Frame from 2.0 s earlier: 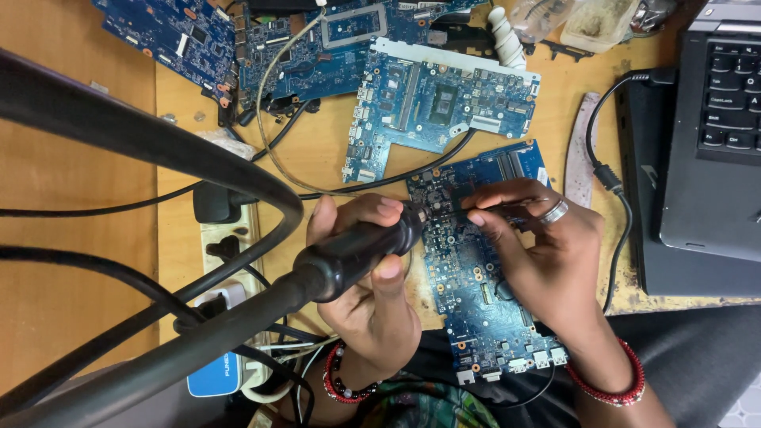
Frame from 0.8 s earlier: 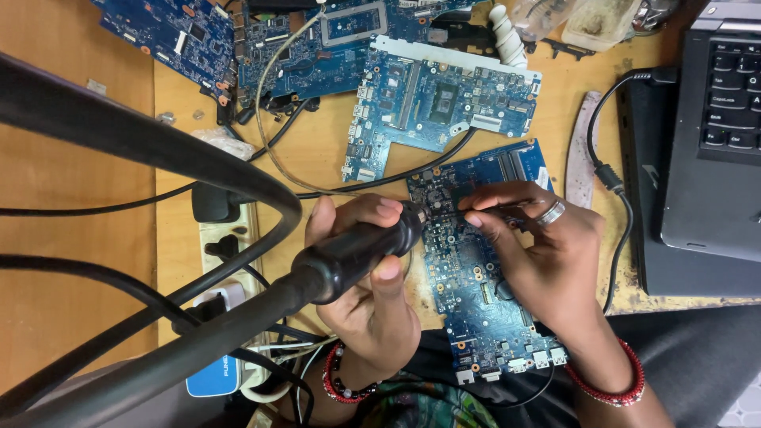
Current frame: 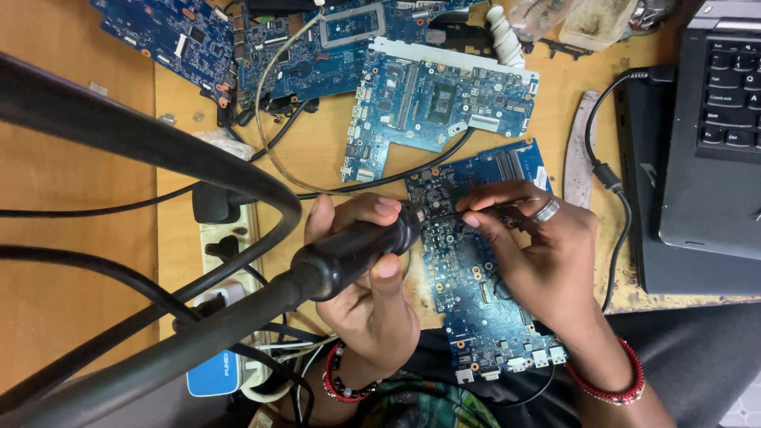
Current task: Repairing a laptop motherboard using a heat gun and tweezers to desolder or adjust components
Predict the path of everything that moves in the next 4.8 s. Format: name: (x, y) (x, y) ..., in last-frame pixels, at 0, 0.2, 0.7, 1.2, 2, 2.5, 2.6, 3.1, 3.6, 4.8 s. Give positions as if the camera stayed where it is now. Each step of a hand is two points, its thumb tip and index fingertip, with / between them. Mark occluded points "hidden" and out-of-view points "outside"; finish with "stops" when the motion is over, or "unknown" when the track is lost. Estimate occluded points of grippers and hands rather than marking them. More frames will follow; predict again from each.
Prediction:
black hot air gun: (352, 250) (352, 250) (353, 250) (352, 251) (351, 251) (355, 250) (356, 249) (354, 250) (353, 252) (366, 262)
black tweezers: (483, 209) (483, 208) (483, 209) (484, 207) (483, 207) (482, 209) (482, 209) (483, 209) (484, 210) (652, 279)
right hand: (464, 214)/(470, 212) (466, 211)/(472, 215) (467, 211)/(473, 212) (468, 210)/(474, 210) (469, 210)/(474, 208) (465, 213)/(470, 211) (465, 213)/(470, 211) (466, 214)/(472, 212) (467, 214)/(473, 212) (644, 290)/(643, 284)

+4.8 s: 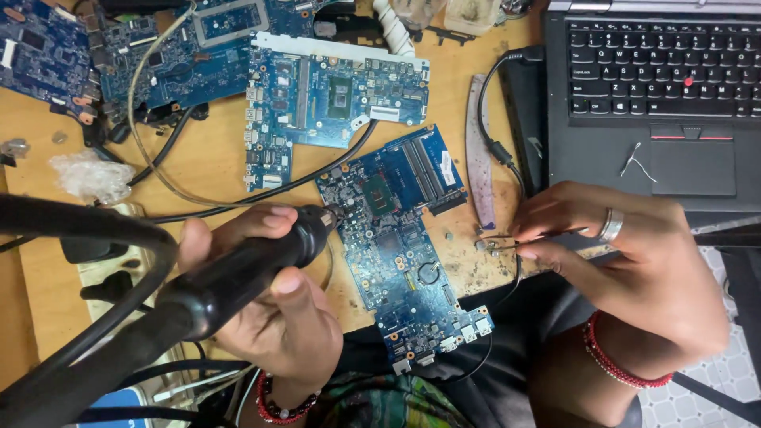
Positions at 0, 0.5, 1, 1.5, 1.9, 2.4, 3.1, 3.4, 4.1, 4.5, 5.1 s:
black tweezers: (531, 238) (516, 235) (470, 192) (412, 197) (387, 217) (375, 233) (422, 191) (420, 190) (407, 196) (392, 203) (410, 197)
right hand: (526, 250)/(525, 244) (509, 250)/(505, 245) (447, 197)/(456, 199) (387, 196)/(396, 202) (363, 225)/(374, 221) (357, 243)/(364, 233) (393, 193)/(403, 197) (396, 192)/(401, 204) (386, 198)/(395, 199) (371, 205)/(379, 205) (388, 202)/(395, 199)

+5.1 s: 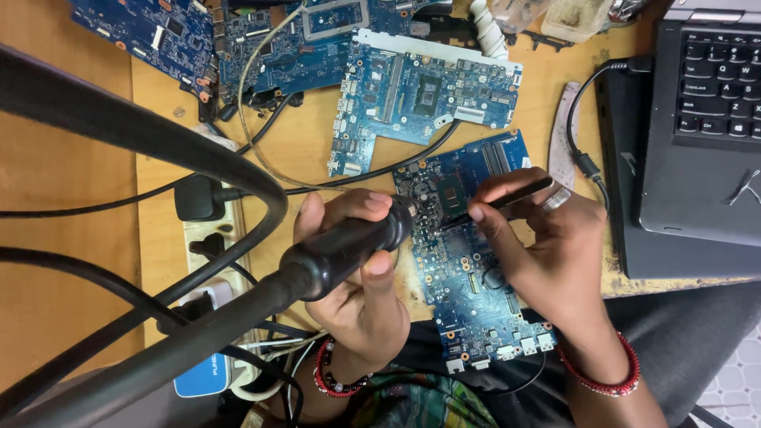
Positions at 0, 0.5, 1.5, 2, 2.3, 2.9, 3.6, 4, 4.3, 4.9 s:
black tweezers: (497, 203) (502, 195) (491, 222) (487, 235) (484, 234) (486, 211) (492, 202) (505, 190) (503, 188) (492, 193)
right hand: (473, 206)/(481, 203) (477, 195)/(485, 202) (465, 221)/(472, 226) (459, 244)/(466, 236) (456, 245)/(462, 239) (464, 216)/(470, 211) (470, 206)/(473, 204) (485, 193)/(496, 187) (483, 190)/(494, 184) (474, 195)/(487, 189)

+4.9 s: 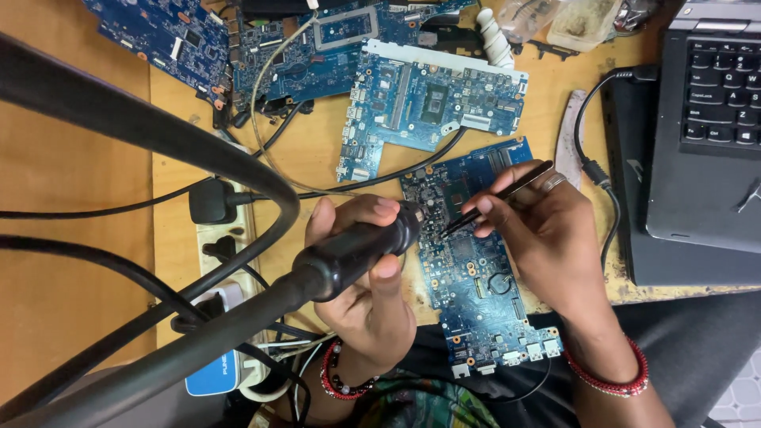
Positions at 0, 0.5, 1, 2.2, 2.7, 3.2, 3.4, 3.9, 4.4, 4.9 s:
black tweezers: (498, 199) (505, 203) (480, 213) (492, 212) (484, 212) (490, 210) stops
right hand: (481, 201)/(493, 195) (486, 216)/(490, 204) (473, 227)/(472, 209) (471, 218)/(480, 212) (464, 217)/(472, 212) (472, 219)/(481, 207) (473, 218)/(481, 208) (473, 214)/(480, 206) stops

